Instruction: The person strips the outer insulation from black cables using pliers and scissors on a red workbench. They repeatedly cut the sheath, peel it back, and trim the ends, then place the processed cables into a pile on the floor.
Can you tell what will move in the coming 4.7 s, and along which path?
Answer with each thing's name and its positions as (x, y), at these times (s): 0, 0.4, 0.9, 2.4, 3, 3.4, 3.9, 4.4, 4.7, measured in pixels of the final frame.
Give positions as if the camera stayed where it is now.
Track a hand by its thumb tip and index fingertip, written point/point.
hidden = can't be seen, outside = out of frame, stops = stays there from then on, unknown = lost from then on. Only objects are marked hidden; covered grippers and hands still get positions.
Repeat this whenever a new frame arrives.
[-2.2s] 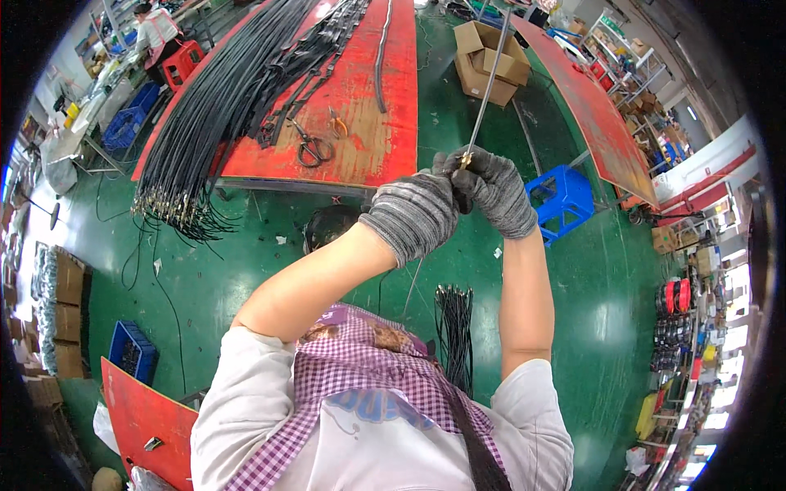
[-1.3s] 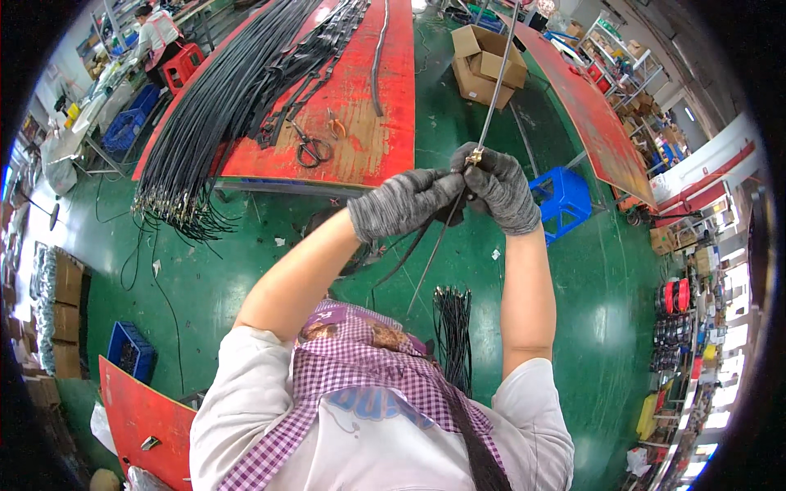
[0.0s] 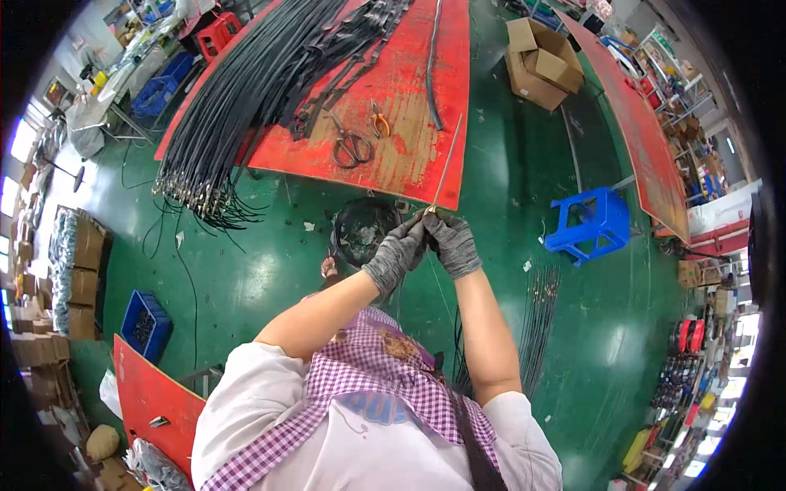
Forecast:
cable bunch with brass fitting and metal rod: (430, 211) (336, 171) (330, 159) (384, 152) (394, 173) (398, 157) (351, 176) (359, 170) (383, 168)
pull wire with green cord loop: hidden hidden hidden (373, 186) (390, 170) (404, 151) (403, 159) (373, 158) (374, 165)
left hand: (421, 226)/(429, 219) (333, 175)/(338, 179) (327, 162)/(330, 167) (382, 162)/(385, 168) (386, 169)/(390, 177) (391, 160)/(395, 167) (341, 179)/(338, 187) (350, 171)/(349, 182) (370, 170)/(374, 178)
right hand: (429, 216)/(421, 218) (375, 156)/(389, 142) (337, 137)/(344, 127) (365, 213)/(356, 197) (392, 191)/(400, 182) (403, 154)/(400, 156) (400, 155)/(402, 154) (364, 163)/(365, 161) (369, 172)/(374, 168)

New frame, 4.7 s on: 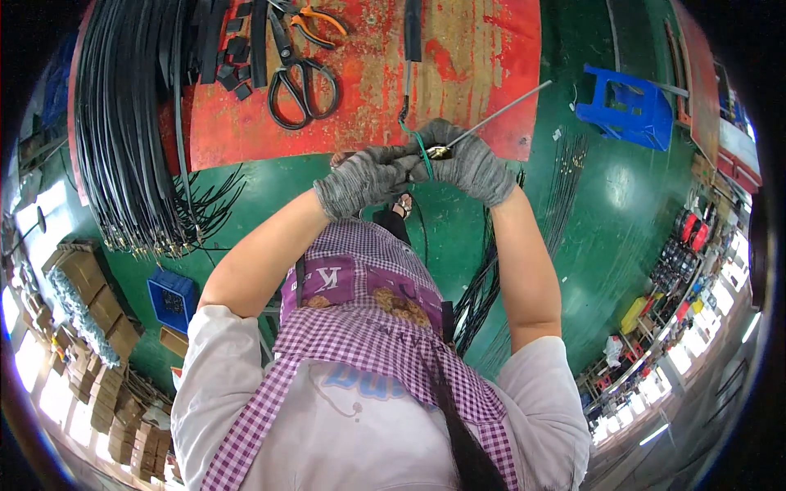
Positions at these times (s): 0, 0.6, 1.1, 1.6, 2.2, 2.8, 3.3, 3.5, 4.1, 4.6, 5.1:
cable bunch with brass fitting and metal rod: (437, 152) (495, 263) (508, 258) (491, 224) (491, 222) (467, 218) (455, 147) (451, 117) (451, 98) (443, 70) (442, 58)
long black cable sleeve: (413, 31) (413, 31) (413, 31) (413, 31) (413, 31) (447, 5) (442, 5) (440, 4) (440, 5) (438, 5) (436, 19)
pull wire with green cord loop: (420, 150) (473, 226) (493, 218) (471, 189) (469, 180) (433, 163) (423, 137) (416, 129) (428, 79) (435, 73) hidden
left hand: (415, 161)/(419, 161) (463, 270)/(474, 256) (483, 275)/(484, 258) (469, 238)/(471, 229) (436, 245)/(443, 237) (456, 10)/(456, 27) (455, 11)/(451, 32) (453, 11)/(449, 32) (454, 9)/(449, 31) (456, 14)/(450, 35) outside/(453, 11)
right hand: (418, 175)/(419, 149) (497, 267)/(485, 241) (485, 271)/(480, 256) (474, 236)/(461, 231) (483, 231)/(462, 224) (469, 229)/(455, 245) (458, 154)/(443, 171) (455, 125)/(442, 141) (452, 105)/(440, 122) (440, 71)/(432, 90) (451, 62)/(444, 72)

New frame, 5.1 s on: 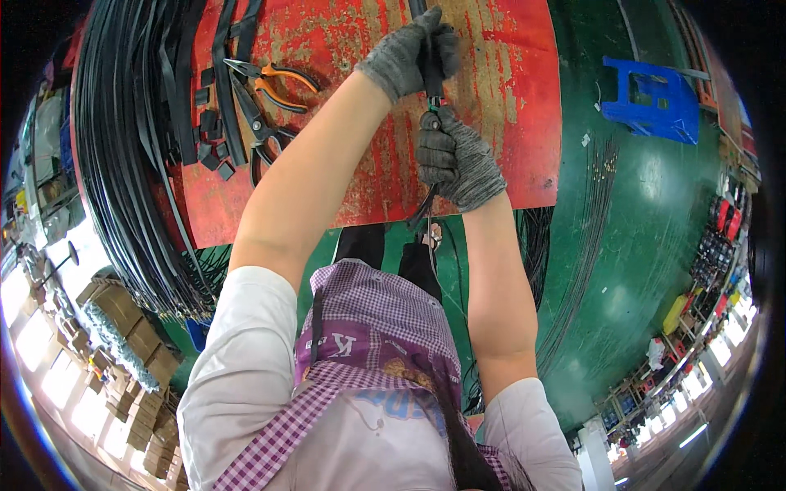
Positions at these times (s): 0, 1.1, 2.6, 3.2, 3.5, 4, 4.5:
orange-handled pliers: (270, 80) (270, 80) (424, 120) (455, 234) (467, 218) (458, 188) (461, 211)
cable bunch with brass fitting and metal rod: (434, 108) (430, 146) (417, 208) (418, 288) (432, 293) (443, 281) (445, 257)
long black cable sleeve: (426, 47) outside (376, 1) (429, 111) (447, 136) (455, 175) (451, 190)
left hand: (438, 11)/(441, 35) (435, 76)/(442, 82) (427, 97)/(426, 59) (423, 251)/(425, 228) (425, 247)/(422, 234) (425, 240)/(420, 227) (439, 245)/(420, 223)
right hand: (448, 107)/(441, 124) (427, 129)/(437, 122) (439, 153)/(420, 144) (447, 251)/(445, 249) (459, 230)/(457, 234) (446, 195)/(447, 207) (451, 215)/(455, 217)

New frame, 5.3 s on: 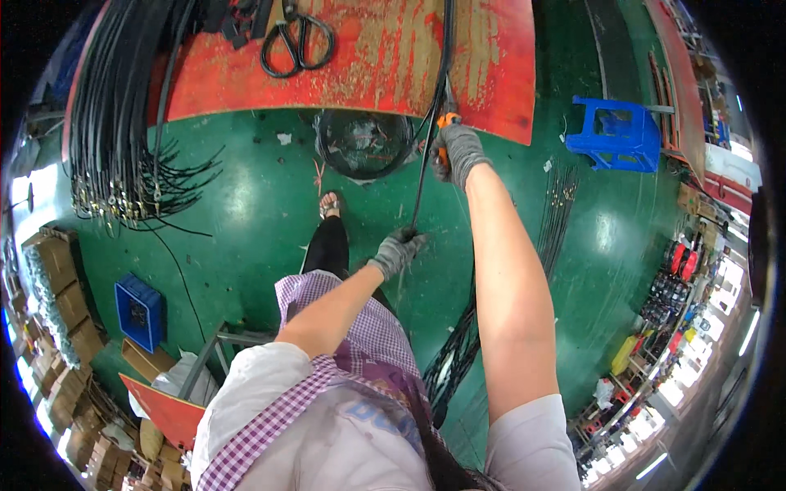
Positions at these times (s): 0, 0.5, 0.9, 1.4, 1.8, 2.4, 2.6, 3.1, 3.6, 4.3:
orange-handled pliers: (448, 119) (439, 123) (435, 126) (424, 123) (430, 124) (435, 124) (422, 123) (430, 125) stops
cable bunch with brass fitting and metal rod: (418, 209) (414, 207) (389, 215) (407, 180) (377, 201) (389, 178) (410, 167) (379, 211) (420, 147) (386, 180)
long black cable sleeve: (446, 61) (443, 40) (439, 29) outside outside outside outside outside outside outside
left hand: (420, 234)/(421, 237) (424, 241)/(420, 246) (391, 259)/(392, 259) (405, 214)/(406, 216) (373, 263)/(379, 258) (383, 207)/(382, 203) (410, 217)/(407, 211) (380, 274)/(381, 273) (410, 198)/(412, 196) (377, 216)/(377, 211)
right hand: (436, 139)/(437, 145) (428, 136)/(426, 140) (428, 137)/(425, 149) (413, 133)/(412, 138) (416, 136)/(415, 143) stops

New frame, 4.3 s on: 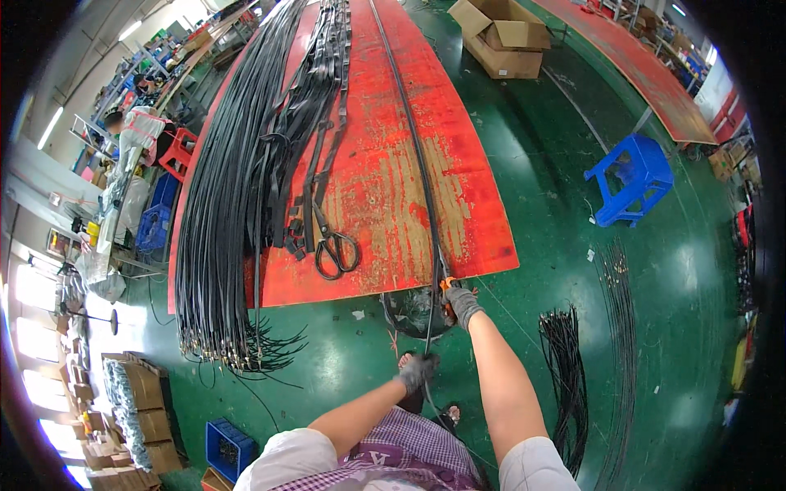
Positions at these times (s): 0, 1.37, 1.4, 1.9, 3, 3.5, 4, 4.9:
cable bunch with brass fitting and metal rod: (429, 334) (433, 350) (434, 350) (425, 347) (426, 332) (433, 302) (433, 303) (439, 297)
long black cable sleeve: (416, 141) (409, 141) (410, 141) (411, 142) (425, 205) (431, 204) (427, 207) (423, 191)
left hand: (432, 363)/(433, 359) (438, 383)/(437, 381) (437, 390)/(436, 389) (426, 385)/(424, 387) (422, 359)/(426, 357) (433, 314)/(437, 312) (437, 317)/(439, 319) (411, 273)/(410, 269)

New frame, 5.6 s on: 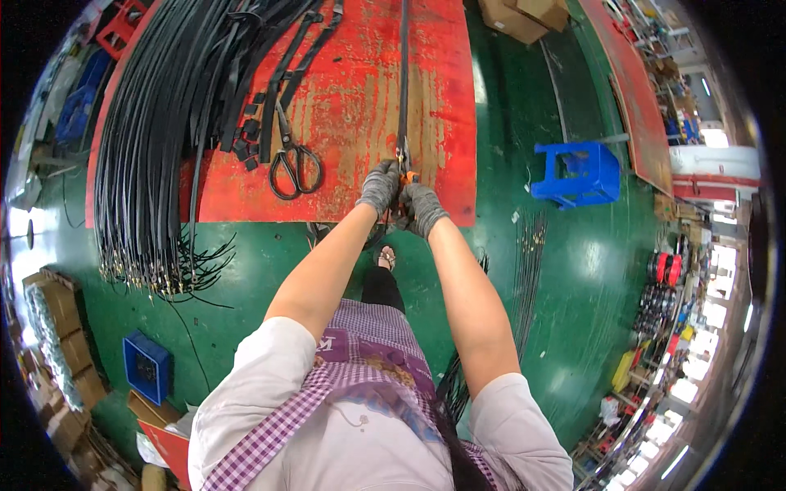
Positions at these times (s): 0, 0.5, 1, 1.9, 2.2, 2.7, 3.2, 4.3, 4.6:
orange-handled pliers: (409, 178) (419, 181) (423, 155) (415, 160) (414, 159) (412, 158) (414, 155) (394, 151) (348, 135)
cable bunch with brass fitting and metal rod: (399, 162) (407, 165) (410, 154) (402, 165) (398, 192) (396, 197) (395, 198) (400, 203) (411, 166)
long black cable sleeve: (404, 80) (418, 80) (429, 70) (414, 61) (422, 31) (422, 1) outside (387, 28) (391, 43)
left hand: (395, 166)/(395, 164) (412, 156)/(404, 166) (410, 156)/(403, 163) (403, 173)/(405, 176) (395, 217)/(399, 220) (388, 235)/(384, 233) (386, 233)/(382, 228) (389, 248)/(386, 241) (387, 267)/(385, 261)
right hand: (403, 193)/(405, 198) (413, 186)/(414, 193) (417, 168)/(418, 171) (409, 170)/(412, 175) (409, 167)/(409, 171) (406, 168)/(407, 174) (410, 168)/(409, 171) (379, 164)/(391, 166) (337, 156)/(360, 131)

